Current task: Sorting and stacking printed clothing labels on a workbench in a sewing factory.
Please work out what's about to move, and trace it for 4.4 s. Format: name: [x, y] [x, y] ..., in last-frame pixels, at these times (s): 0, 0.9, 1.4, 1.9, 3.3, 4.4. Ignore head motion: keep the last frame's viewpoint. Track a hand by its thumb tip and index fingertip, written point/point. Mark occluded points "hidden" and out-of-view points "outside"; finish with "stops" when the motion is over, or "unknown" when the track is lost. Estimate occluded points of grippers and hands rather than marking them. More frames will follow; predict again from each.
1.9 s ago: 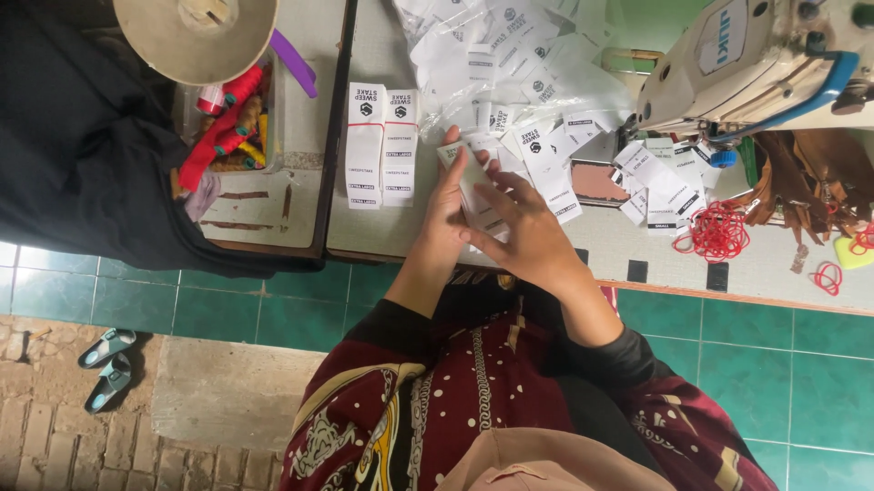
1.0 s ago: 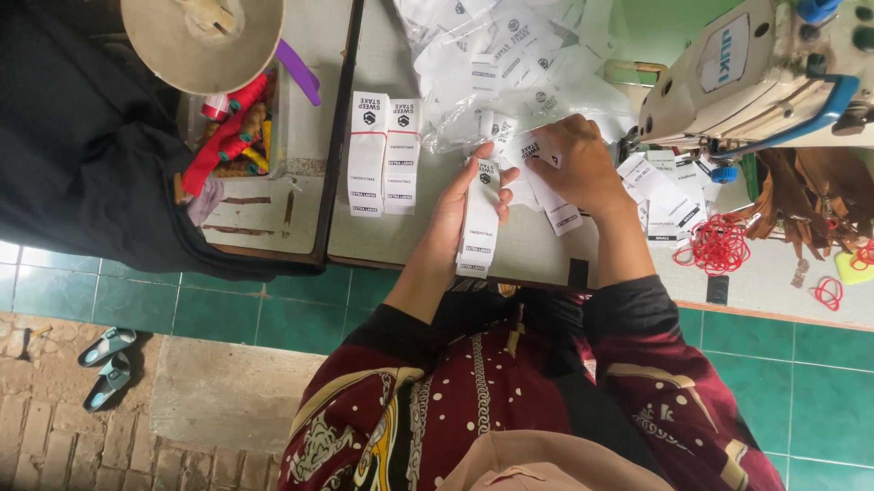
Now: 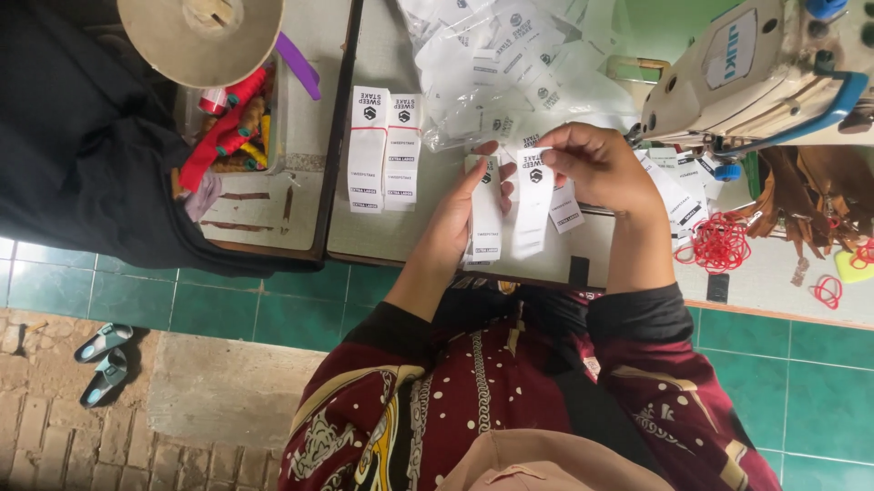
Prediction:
stack of white printed labels: [483, 210] [481, 219] [479, 218] [478, 219] [489, 230] [481, 212]
white printed label: [533, 202] [483, 219] hidden hidden hidden hidden
white printed label: hidden [541, 167] [547, 182] [540, 184] [495, 204] [479, 201]
left hand: [486, 161]/[496, 148] [488, 165]/[486, 160] [484, 162]/[486, 159] [481, 161]/[485, 159] [490, 164]/[495, 153] [463, 154]/[470, 146]
right hand: [552, 158]/[545, 149] [524, 181]/[549, 143] [543, 193]/[548, 162] [532, 183]/[539, 167] [501, 177]/[497, 189] [478, 224]/[503, 178]

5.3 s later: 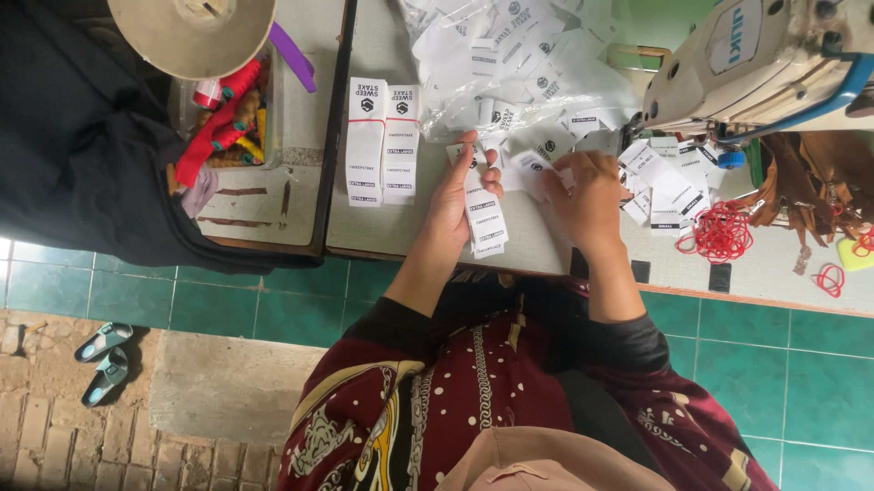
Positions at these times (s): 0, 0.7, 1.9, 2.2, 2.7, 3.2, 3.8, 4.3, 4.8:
white printed label: [544, 177] [524, 169] [536, 152] [533, 159] [519, 181] [494, 189] [480, 180] hidden hidden
left hand: [470, 148]/[475, 134] [512, 173]/[498, 140] [519, 204]/[510, 148] [518, 191]/[507, 156] [519, 184]/[506, 148] [483, 146]/[493, 124] [467, 150]/[455, 126] [467, 148]/[471, 137] [474, 147]/[482, 136]
right hand: [550, 171]/[557, 168] [525, 158]/[537, 129] [553, 132]/[557, 116] [556, 129]/[554, 125] [530, 150]/[526, 146] [499, 160]/[511, 149] [476, 208]/[497, 168] [536, 136]/[536, 125] [501, 129]/[514, 125]

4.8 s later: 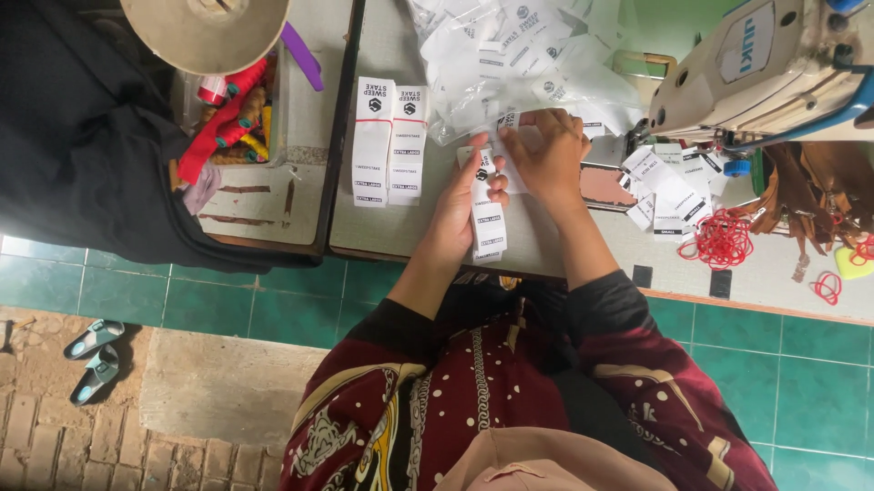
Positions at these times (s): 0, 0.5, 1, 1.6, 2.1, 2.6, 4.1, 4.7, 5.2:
stack of white printed labels: [485, 206] [490, 207] [494, 225] [491, 214] [492, 214] [493, 216] [489, 203] [487, 203] [482, 200]
white printed label: [509, 134] [521, 217] [501, 206] [493, 217] hidden hidden hidden hidden hidden
white printed label: hidden [584, 145] [584, 145] [584, 145] [557, 168] [558, 141] [508, 190] hidden hidden
left hand: [480, 149]/[488, 139] [479, 147]/[496, 144] [515, 173]/[521, 160] [497, 165]/[499, 147] [494, 156]/[502, 148] [500, 161]/[503, 152] [465, 148]/[480, 138] [472, 149]/[474, 132] [472, 151]/[473, 134]
right hand: [507, 132]/[520, 129] [540, 211]/[542, 212] [527, 173]/[525, 169] [523, 166]/[543, 137] [566, 157]/[565, 159] [556, 130]/[570, 93] [493, 221]/[498, 191] [490, 244]/[489, 203] [533, 213]/[522, 188]

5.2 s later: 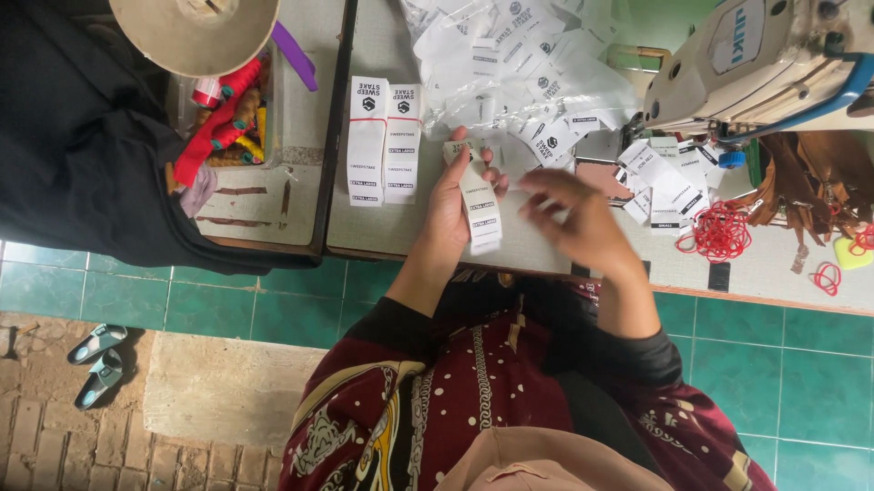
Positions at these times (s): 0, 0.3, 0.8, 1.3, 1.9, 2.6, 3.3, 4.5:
white printed label: [550, 143] [550, 143] [550, 143] [544, 135] [487, 193] [480, 199] hidden hidden
white printed label: hidden hidden hidden hidden hidden [531, 137] [547, 146] [481, 184]
left hand: [465, 149]/[466, 132] [470, 149]/[474, 128] [479, 153]/[481, 139] [469, 148]/[482, 144] [470, 148]/[477, 131] stops
right hand: [527, 209]/[515, 184] [570, 148]/[547, 126] [561, 150]/[545, 128] [552, 142]/[548, 141] [487, 175]/[490, 171] [520, 146]/[538, 102] [568, 160]/[568, 156] [494, 188]/[490, 192]

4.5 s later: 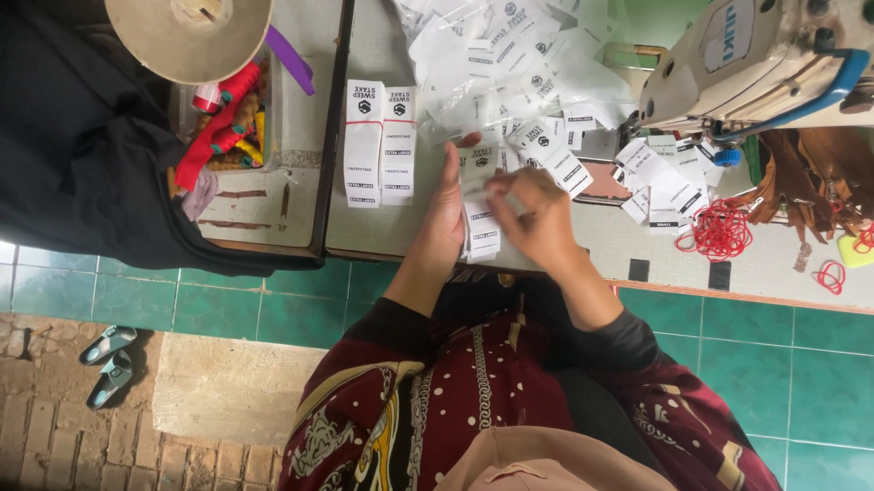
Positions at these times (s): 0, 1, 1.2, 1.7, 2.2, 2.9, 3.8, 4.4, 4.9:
white printed label: [553, 157] [553, 157] [540, 161] [513, 208] [481, 209] [479, 205] hidden hidden hidden
left hand: [449, 145]/[472, 133] [470, 151]/[478, 146] [471, 152]/[480, 147] [466, 147]/[484, 143] [471, 150]/[482, 142] [472, 152]/[483, 149] [479, 156]/[488, 154] stops
right hand: [491, 187]/[488, 192] [549, 169]/[535, 156] [542, 161]/[537, 155] [517, 184]/[509, 170] [481, 170]/[476, 171] [548, 178]/[568, 140] [556, 168]/[560, 153] [550, 166]/[557, 161] [548, 174]/[557, 162]

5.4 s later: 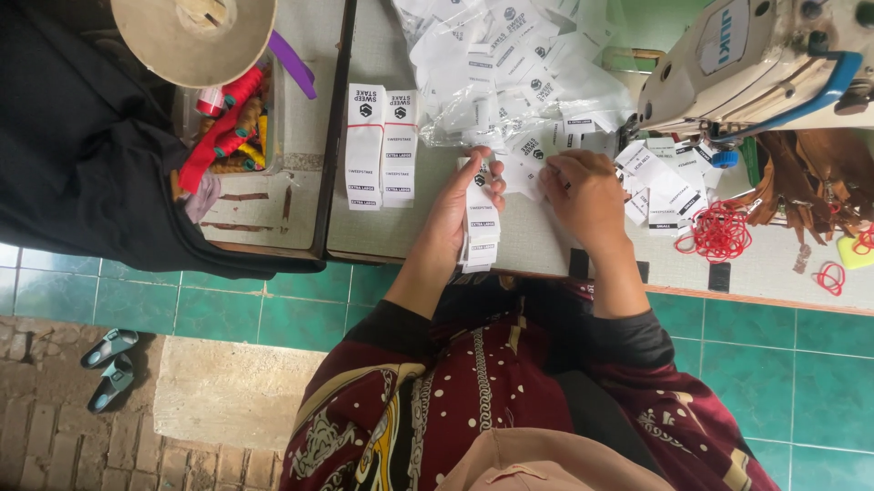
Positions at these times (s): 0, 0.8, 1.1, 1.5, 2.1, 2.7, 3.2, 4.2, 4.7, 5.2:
white printed label: [538, 157] [535, 169] [537, 169] [522, 181] [516, 187] [518, 185] [526, 184] [525, 183] [533, 183] [527, 188]
left hand: [479, 157]/[488, 155] [479, 159]/[486, 154] [493, 164]/[495, 151] [501, 169]/[498, 162] [500, 166]/[497, 160] [504, 168]/[499, 163] [505, 172]/[496, 168] [502, 169]/[494, 168] stops
right hand: [548, 169]/[549, 162] [548, 167]/[553, 160] [526, 165]/[527, 161] [504, 178]/[508, 143] [505, 186]/[514, 137] [511, 186]/[515, 140] [523, 165]/[529, 138] [529, 165]/[530, 164] [543, 169]/[546, 169] [530, 173]/[527, 175]

